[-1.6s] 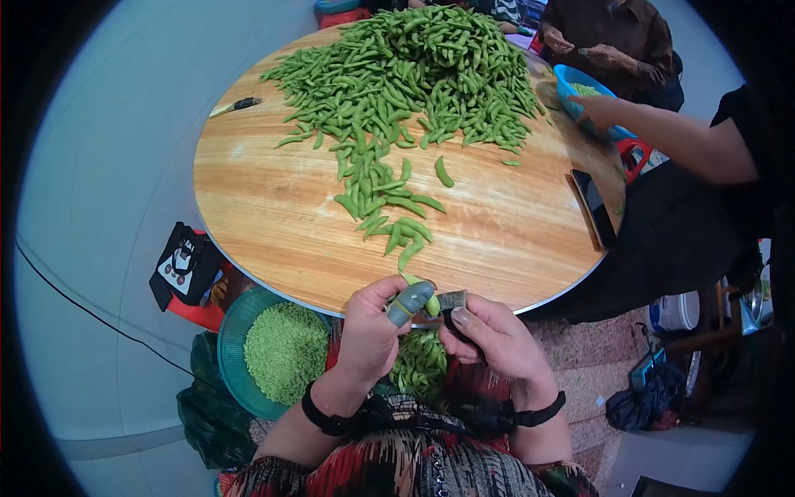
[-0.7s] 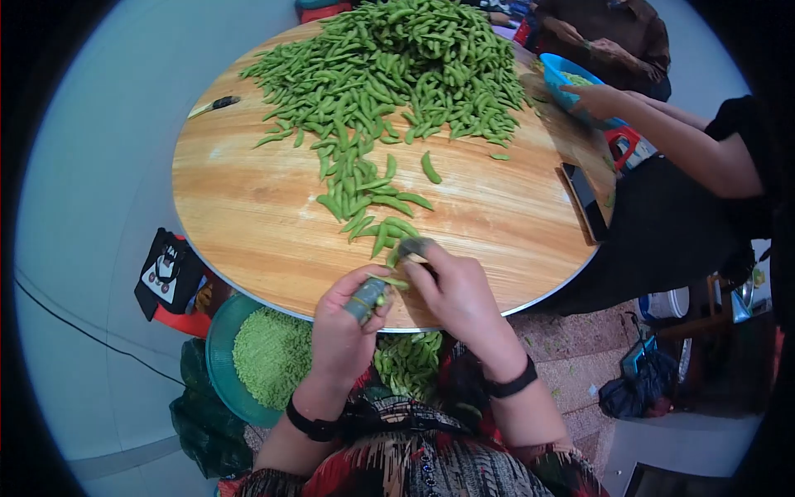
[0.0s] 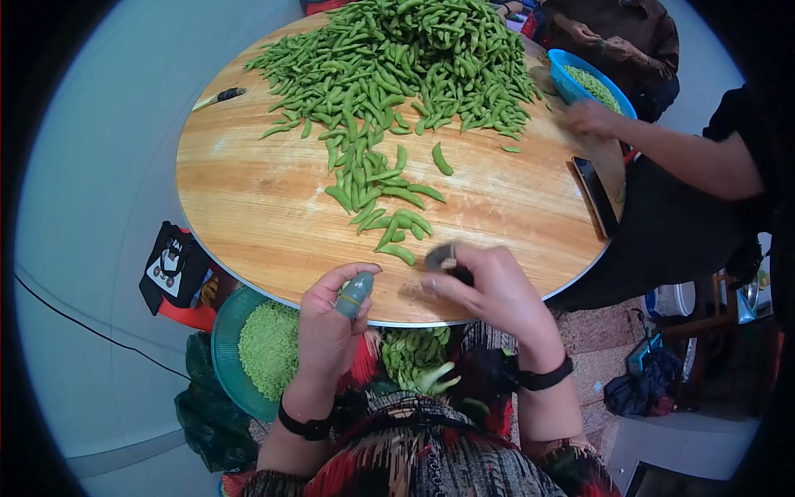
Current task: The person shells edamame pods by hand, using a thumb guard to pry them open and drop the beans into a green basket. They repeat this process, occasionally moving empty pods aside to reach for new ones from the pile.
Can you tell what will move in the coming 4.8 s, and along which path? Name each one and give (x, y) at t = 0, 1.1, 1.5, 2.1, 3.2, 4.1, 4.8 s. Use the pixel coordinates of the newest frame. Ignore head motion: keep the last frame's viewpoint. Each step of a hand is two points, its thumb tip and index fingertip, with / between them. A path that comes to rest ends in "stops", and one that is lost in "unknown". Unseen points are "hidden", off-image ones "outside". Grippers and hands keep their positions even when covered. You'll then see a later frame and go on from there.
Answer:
small dark-handled knife: (455, 272) (437, 315) hidden hidden (444, 299) (460, 250) (435, 317)
green edamame pod: (399, 253) (412, 290) (403, 277) (398, 297) hidden hidden hidden
green edamame pod: hidden hidden hidden (397, 229) (433, 285) (424, 313) hidden
short edamame pod piece: hidden hidden hidden hidden (442, 240) (442, 239) (420, 308)
handful of shelled beans: hidden hidden (385, 296) (370, 307) hidden (394, 311) (379, 302)
left hand: (365, 294)/(371, 271) (411, 297)/(413, 281) (414, 292)/(412, 270) (386, 305)/(394, 282) (419, 277)/(428, 273) (415, 309)/(430, 289) (412, 307)/(410, 286)
right hand: (431, 295)/(430, 284) (433, 293)/(425, 305) (430, 286)/(427, 306) (410, 238)/(415, 224) (446, 286)/(438, 298) (454, 247)/(463, 247) (433, 307)/(431, 327)

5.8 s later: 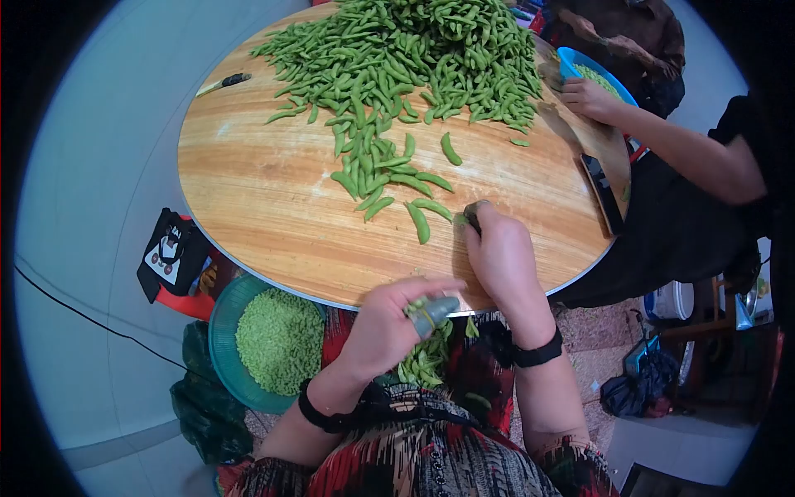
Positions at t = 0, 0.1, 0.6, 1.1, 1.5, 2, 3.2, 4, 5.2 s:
small dark-handled knife: (472, 220) (475, 246) (459, 314) (466, 321) (454, 317) (446, 317) (454, 302) (445, 279) (452, 269)
green edamame pod: (419, 224) (419, 224) (419, 224) (419, 224) (419, 224) (419, 224) (419, 224) (413, 262) (419, 247)
short edamame pod piece: (461, 220) (449, 242) (436, 293) (445, 315) (438, 295) (434, 306) (439, 274) hidden hidden
handful of shelled beans: (414, 306) (397, 282) (391, 291) (403, 305) (391, 292) (394, 296) (395, 283) (376, 272) (396, 271)
left hand: (441, 314)/(461, 291) (429, 292)/(440, 262) (425, 292)/(430, 276) (437, 311)/(442, 295) (428, 302)/(429, 282) (424, 296)/(424, 287) (426, 287)/(430, 270) (405, 271)/(410, 248) (425, 267)/(423, 248)
right hand: (466, 225)/(475, 221) (454, 244)/(460, 241) (455, 292)/(449, 318) (460, 300)/(451, 313) (449, 290)/(438, 311) (445, 299)/(436, 319) (449, 277)/(446, 297) (428, 278)/(428, 288) (441, 268)/(435, 281)

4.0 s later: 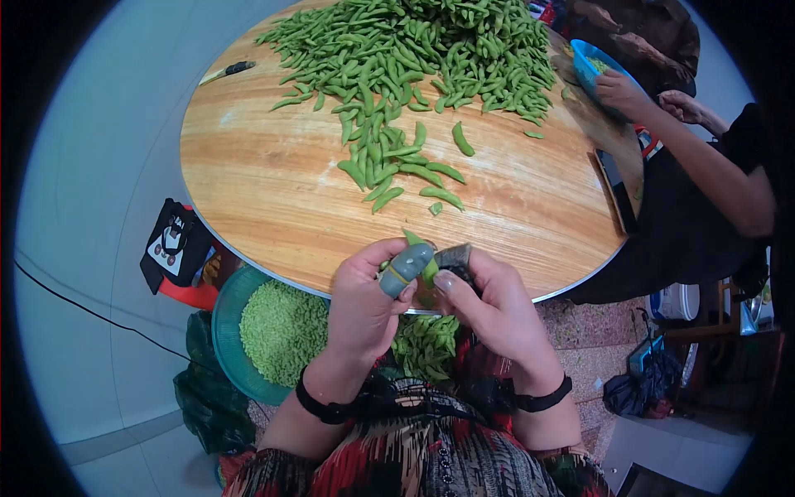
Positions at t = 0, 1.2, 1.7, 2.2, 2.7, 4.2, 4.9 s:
small dark-handled knife: (457, 276) (464, 266) (478, 258) (455, 224) (461, 204) (457, 291) (471, 267)
green edamame pod: (424, 257) (429, 241) (433, 331) hidden hidden hidden hidden
green edamame pod: (442, 196) (442, 196) (442, 196) (431, 192) (434, 203) (442, 261) (449, 274)
handful of shelled beans: (384, 267) (405, 266) (313, 289) (243, 307) hidden hidden hidden
left hand: (415, 267)/(420, 243) (435, 262)/(434, 242) (442, 299)/(454, 252) (259, 297)/(255, 284) (274, 283)/(270, 263) (441, 253)/(457, 247) (441, 285)/(442, 230)
right hand: (439, 275)/(439, 285) (452, 264)/(446, 277) (451, 261)/(451, 244) (450, 233)/(454, 211) (461, 215)/(474, 206) (457, 275)/(445, 285) (464, 265)/(470, 266)

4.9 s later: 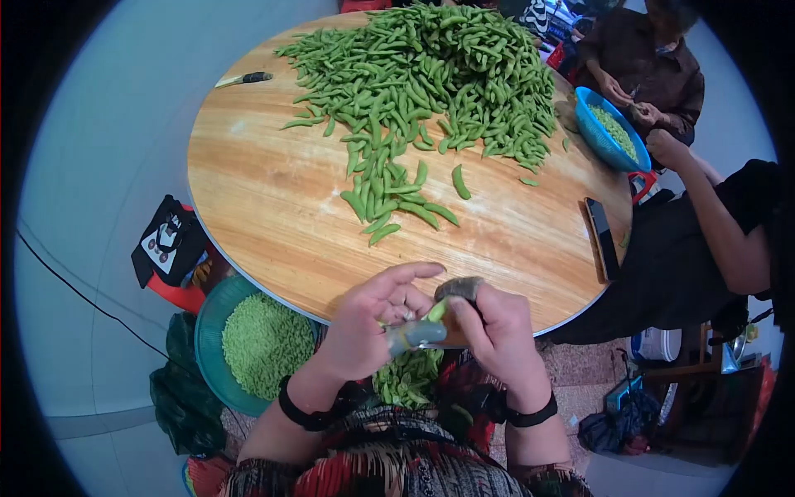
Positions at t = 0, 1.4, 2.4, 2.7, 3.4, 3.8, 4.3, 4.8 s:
small dark-handled knife: (457, 307) hidden hidden (481, 279) (456, 320) (451, 329) (447, 318) (462, 205)
green edamame pod: (436, 311) (410, 283) (440, 320) (467, 388) hidden hidden hidden hidden
green edamame pod: hidden hidden hidden (458, 267) (461, 300) (430, 290) (417, 283) (409, 283)
curved green edamame pod: (460, 183) (460, 183) (460, 183) (460, 183) (460, 183) (460, 183) (460, 183) (448, 200)
left hand: (429, 321)/(434, 271) (432, 300)/(430, 286) (411, 331)/(430, 307) (439, 366)/(467, 334) (436, 302)/(449, 268) (433, 292)/(435, 283) (428, 301)/(432, 284) (410, 296)/(409, 257)
right hand: (451, 305)/(457, 306) (442, 298)/(434, 312) (449, 280)/(451, 272) (465, 280)/(461, 280) (476, 300)/(458, 298) (455, 313)/(450, 334) (440, 295)/(438, 314) (456, 210)/(470, 208)

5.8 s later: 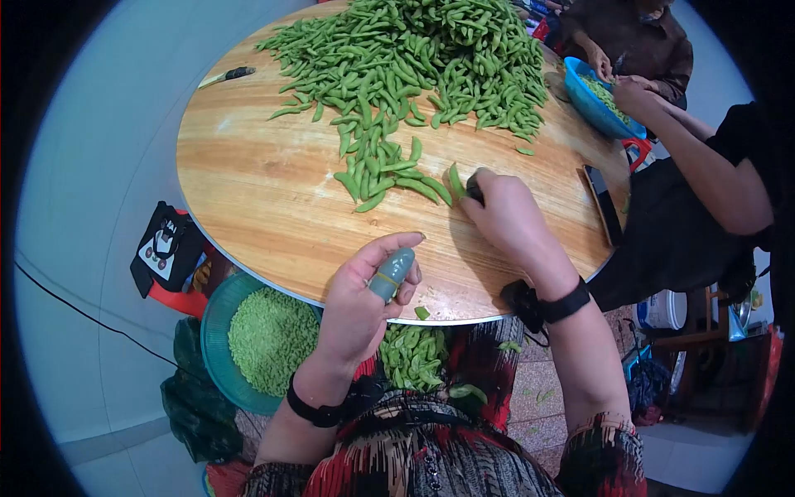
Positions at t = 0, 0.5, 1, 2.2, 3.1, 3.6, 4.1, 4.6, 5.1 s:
small dark-handled knife: (475, 193) (459, 295) (457, 302) (454, 236) (468, 230) (475, 226) (473, 235) (480, 278) (461, 279)
curved green edamame pod: (456, 181) (426, 263) (433, 266) (425, 235) hidden hidden hidden hidden hidden
green edamame pod: (439, 189) (439, 189) (439, 189) (439, 189) (439, 189) (439, 189) (433, 231) (439, 250) (442, 265)
handful of shelled beans: (398, 281) (386, 273) hidden (394, 257) hidden hidden hidden hidden hidden
left hand: (405, 263)/(420, 242) (422, 265)/(431, 258) (430, 259)/(442, 261) (431, 268)/(428, 218) (424, 253)/(435, 214) (253, 299)/(249, 284) (367, 306)/(393, 268) (437, 251)/(434, 239) (448, 260)/(447, 248)
right hand: (467, 204)/(482, 196) (456, 275)/(456, 305) (449, 276)/(438, 289) (439, 238)/(437, 238) (440, 219)/(437, 227) (452, 232)/(456, 224) (452, 248)/(453, 244) (475, 258)/(469, 282) (457, 265)/(456, 285)

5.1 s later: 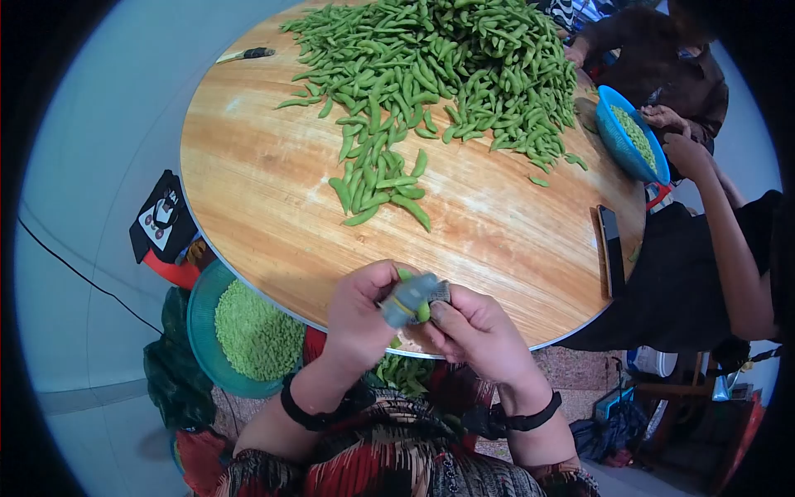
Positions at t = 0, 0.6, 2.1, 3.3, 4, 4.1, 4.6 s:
small dark-handled knife: (436, 322) (444, 276) (425, 281) (411, 298) (433, 290) (421, 333) hidden
green edamame pod: (419, 302) (397, 303) hidden hidden hidden hidden hidden
green edamame pod: (361, 216) (361, 216) (399, 270) (381, 275) (407, 268) (386, 330) hidden
handful of shelled beans: hidden hidden hidden (360, 292) (339, 296) (336, 297) (321, 300)
left hand: (425, 300)/(426, 287) (396, 313)/(412, 260) (380, 296)/(399, 269) (391, 296)/(390, 282) (335, 270)/(349, 241) (289, 265)/(300, 236) (351, 306)/(356, 278)
right hand: (434, 306)/(430, 327) (429, 278)/(433, 280) (410, 298)/(423, 297) (405, 295)/(407, 313) (410, 286)/(416, 296) (403, 342)/(421, 341) (377, 221)/(380, 215)

